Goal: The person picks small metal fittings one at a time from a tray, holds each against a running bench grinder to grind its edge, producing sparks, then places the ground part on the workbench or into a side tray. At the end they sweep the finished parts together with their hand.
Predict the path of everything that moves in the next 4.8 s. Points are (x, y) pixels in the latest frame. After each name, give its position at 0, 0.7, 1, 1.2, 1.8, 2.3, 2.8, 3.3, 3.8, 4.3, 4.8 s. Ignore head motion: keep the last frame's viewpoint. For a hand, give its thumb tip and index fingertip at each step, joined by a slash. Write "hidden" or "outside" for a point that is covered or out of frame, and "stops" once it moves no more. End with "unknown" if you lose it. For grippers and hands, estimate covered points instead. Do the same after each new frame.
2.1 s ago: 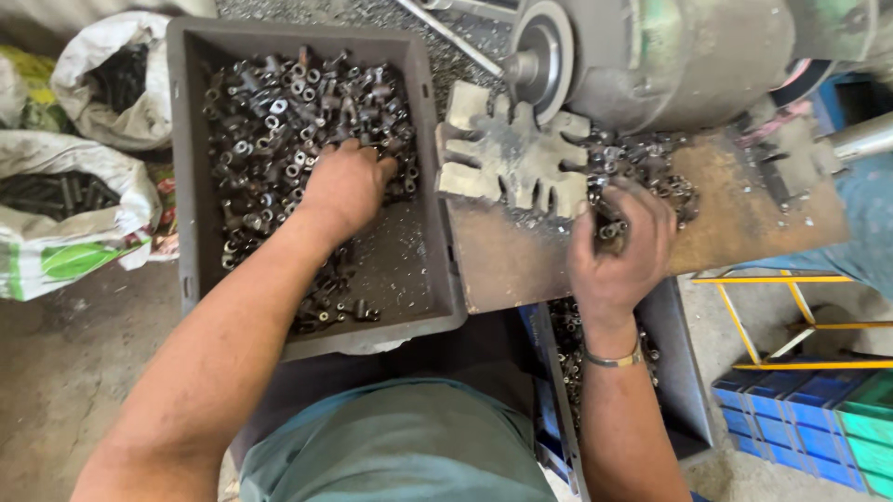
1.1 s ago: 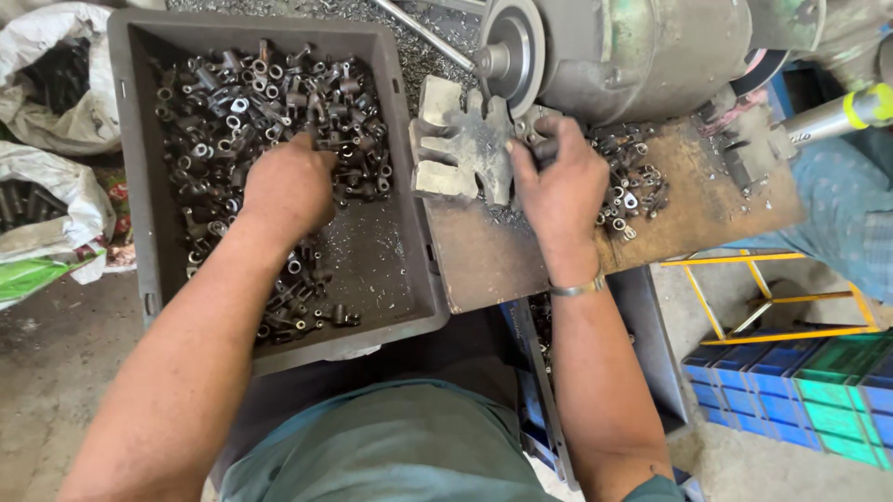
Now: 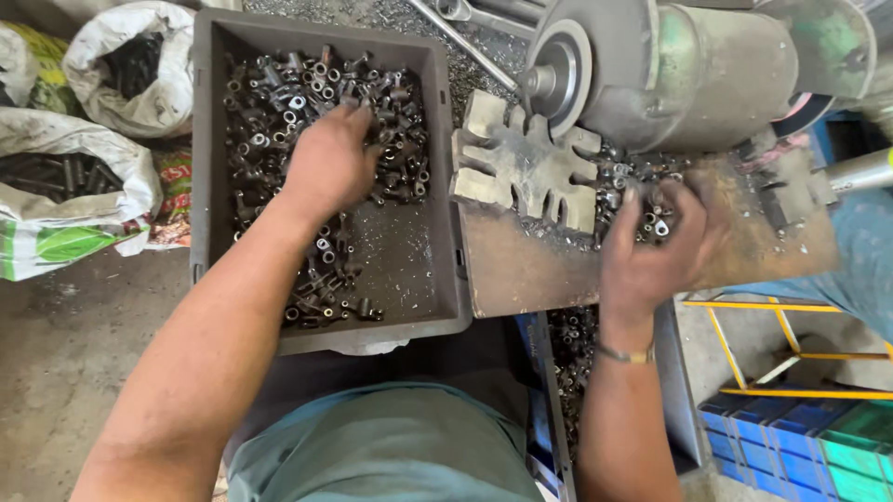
small metal fitting: hidden (567, 164) (566, 148) (572, 145) (559, 170) hidden hidden hidden hidden hidden hidden
small metal fitting: hidden hidden hidden hidden hidden (459, 238) (571, 159) (571, 149) (552, 153) (629, 176) hidden
left hand: (384, 140)/(377, 128) (418, 200)/(408, 181) (365, 203)/(365, 183) (361, 200)/(363, 183) (372, 191)/(374, 174) (442, 244)/(454, 211) (424, 191)/(411, 174) (411, 186)/(401, 170) (362, 163)/(345, 141) (361, 156)/(345, 147) (406, 228)/(428, 178)
right hand: (625, 187)/(660, 182) (550, 170)/(583, 153) (556, 154)/(587, 147) (563, 154)/(598, 149) (562, 180)/(584, 176) (451, 264)/(473, 222) (553, 164)/(590, 153) (557, 152)/(597, 152) (550, 162)/(578, 165) (625, 188)/(655, 192) (428, 246)/(449, 220)

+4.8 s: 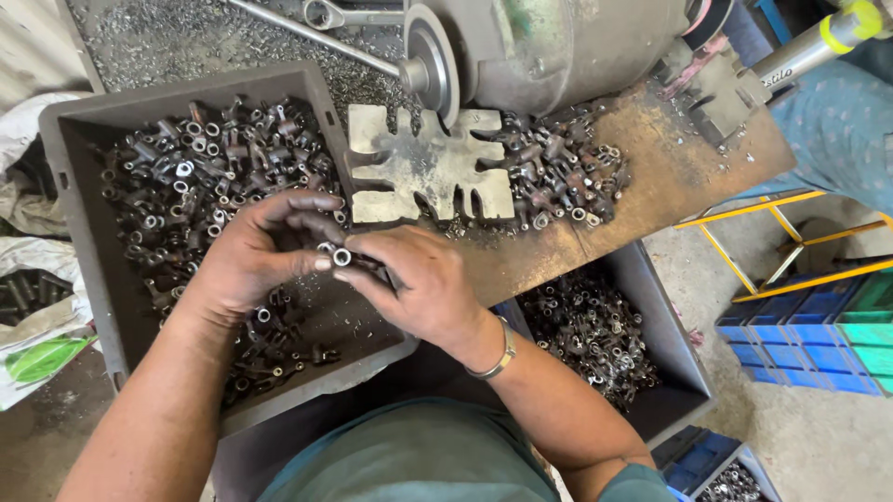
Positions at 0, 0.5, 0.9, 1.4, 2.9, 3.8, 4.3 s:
small metal fitting: (342, 257) (474, 141) (464, 135) (458, 125) (461, 213) hidden hidden
small metal fitting: hidden hidden hidden hidden hidden (395, 219) (467, 159)
left hand: (327, 260)/(334, 201) (336, 230)/(339, 193) (345, 241)/(350, 202) (338, 235)/(333, 211) (328, 246)/(309, 211) (378, 225)/(375, 185) (309, 176)/(304, 161)
right hand: (342, 277)/(353, 246) (457, 155)/(484, 132) (454, 147)/(482, 132) (454, 136)/(493, 112) (449, 214)/(476, 205) (416, 259)/(432, 216) (449, 171)/(476, 138)

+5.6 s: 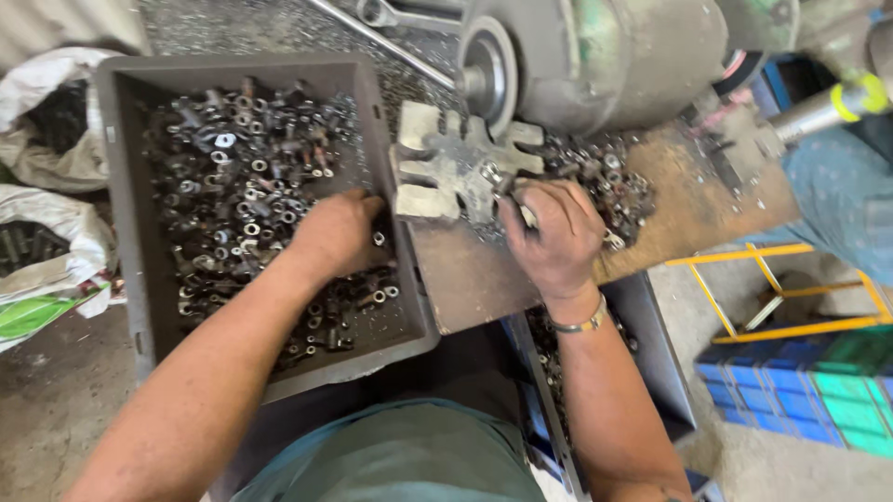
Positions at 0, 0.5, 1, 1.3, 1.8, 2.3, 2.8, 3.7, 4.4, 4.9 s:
small metal fitting: hidden (368, 187) (500, 172) (508, 147) (513, 137) (580, 157) hidden hidden hidden hidden
small metal fitting: hidden hidden hidden hidden hidden hidden (479, 211) (517, 133) hidden hidden
small metal fitting: hidden hidden hidden hidden hidden hidden hidden hidden (428, 234) (504, 147)
left hand: (387, 262)/(374, 216) (350, 167)/(366, 162) (387, 212)/(373, 201) (373, 253)/(365, 232) (364, 255)/(368, 234) (383, 211)/(362, 197) (409, 222)/(400, 214) (338, 261)/(347, 254) (411, 239)/(415, 216) (378, 223)/(361, 209)
right hand: (508, 196)/(530, 191) (409, 235)/(438, 194) (493, 185)/(523, 141) (493, 160)/(521, 125) (503, 149)/(539, 119) (566, 166)/(609, 161) (455, 209)/(485, 188) (498, 145)/(533, 132) (416, 260)/(443, 231) (489, 153)/(518, 148)

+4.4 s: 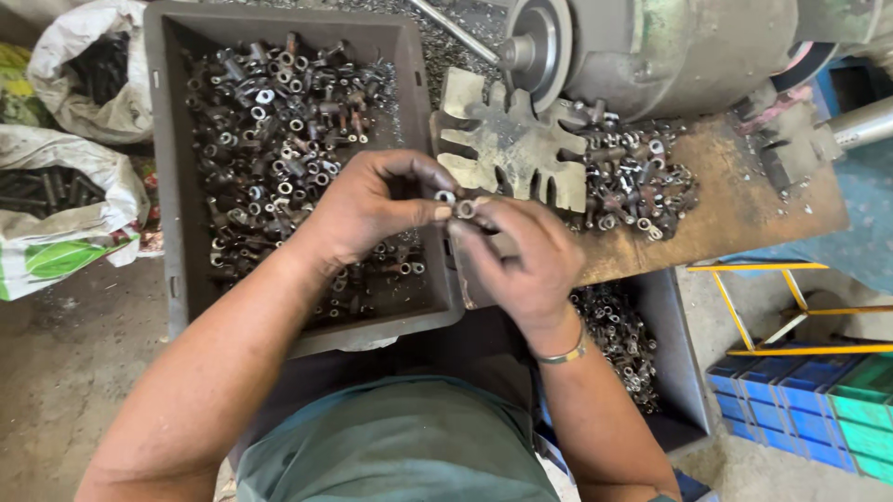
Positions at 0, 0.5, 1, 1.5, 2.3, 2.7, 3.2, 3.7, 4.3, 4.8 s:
small metal fitting: (463, 208) (546, 127) (556, 114) (551, 129) (554, 115) (520, 150) hidden hidden hidden hidden
small metal fitting: hidden hidden hidden hidden (413, 197) (411, 185) (448, 185) (562, 137) (554, 125) (550, 112)
left hand: (445, 212)/(451, 190) (410, 195)/(394, 180) (415, 264)/(405, 246) (408, 265)/(410, 245) (400, 182)/(414, 173) (402, 169)/(416, 154) (432, 178)/(436, 160) (397, 207)/(387, 185) (380, 203)/(370, 177) (359, 178)/(347, 158)
right hand: (449, 234)/(481, 205) (530, 132)/(561, 129) (547, 124)/(583, 124) (536, 136)/(565, 136) (542, 130)/(576, 121) (528, 166)/(547, 168) (458, 230)/(492, 190) (547, 145)/(577, 135) (542, 134)/(572, 134) (536, 119)/(569, 115)

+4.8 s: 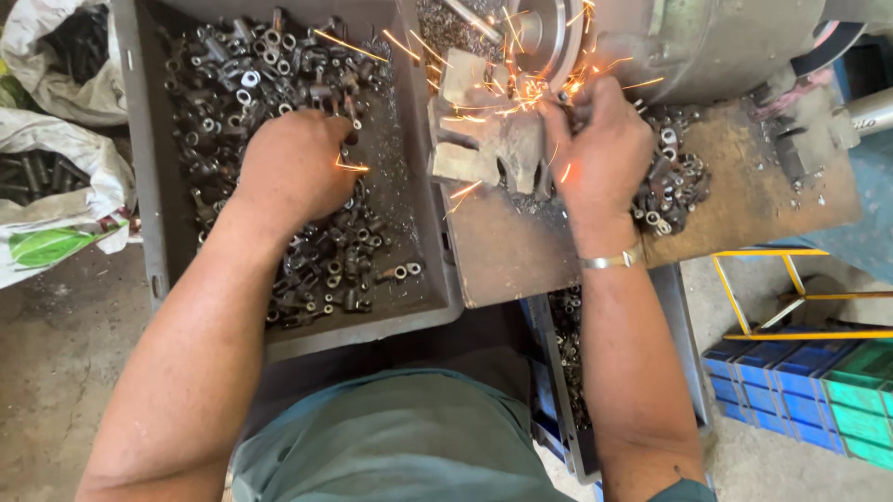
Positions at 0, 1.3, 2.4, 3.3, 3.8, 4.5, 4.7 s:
small metal fitting: hidden (435, 177) (574, 97) hidden hidden hidden hidden
small metal fitting: hidden hidden hidden hidden (464, 193) (555, 106) (557, 101)
left hand: (353, 165)/(340, 143) (413, 177)/(415, 140) (417, 153)/(411, 142) (366, 148)/(363, 117) (430, 206)/(443, 172) (363, 200)/(353, 177) (364, 205)/(349, 181)
right hand: (540, 102)/(576, 98) (451, 222)/(484, 181) (555, 107)/(597, 90) (639, 157)/(685, 147) (464, 206)/(495, 176) (536, 116)/(571, 93) (544, 113)/(581, 95)

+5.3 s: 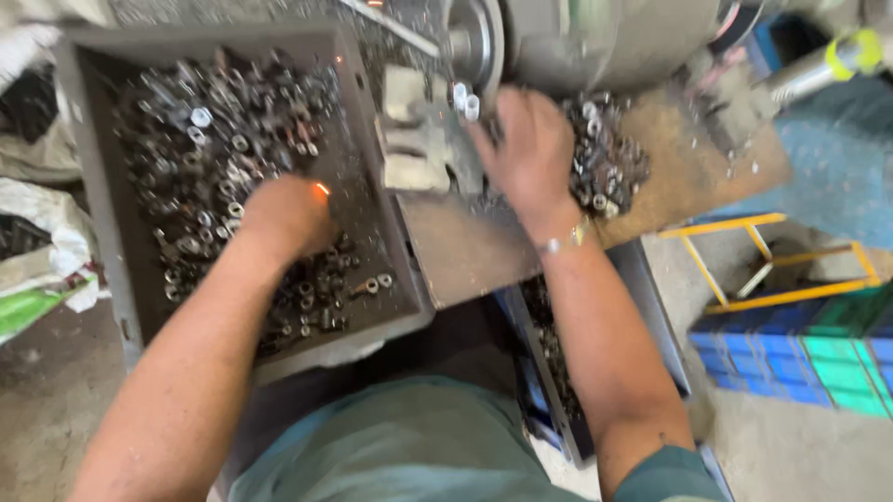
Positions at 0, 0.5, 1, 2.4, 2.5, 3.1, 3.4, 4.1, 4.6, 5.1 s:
small metal fitting: hidden hidden (392, 208) (469, 107) (470, 129) (520, 135) (520, 135) hidden hidden hidden
small metal fitting: hidden hidden hidden hidden hidden (319, 182) (383, 235) (493, 114) (500, 102) (481, 111)
left hand: (327, 226)/(313, 220) (324, 210)/(323, 183) (387, 185)/(387, 190) (319, 235)/(312, 227) (319, 234)/(315, 226) (334, 201)/(328, 188) (372, 224)/(381, 218) (382, 183)/(372, 160) (379, 191)/(371, 173) (360, 204)/(343, 188)
right hand: (467, 121)/(496, 112) (579, 127)/(622, 121) (384, 231)/(411, 195) (470, 124)/(492, 110) (472, 142)/(487, 133) (542, 143)/(566, 139) (367, 258)/(386, 217) (483, 132)/(505, 106) (494, 117)/(525, 104) (483, 128)/(507, 116)

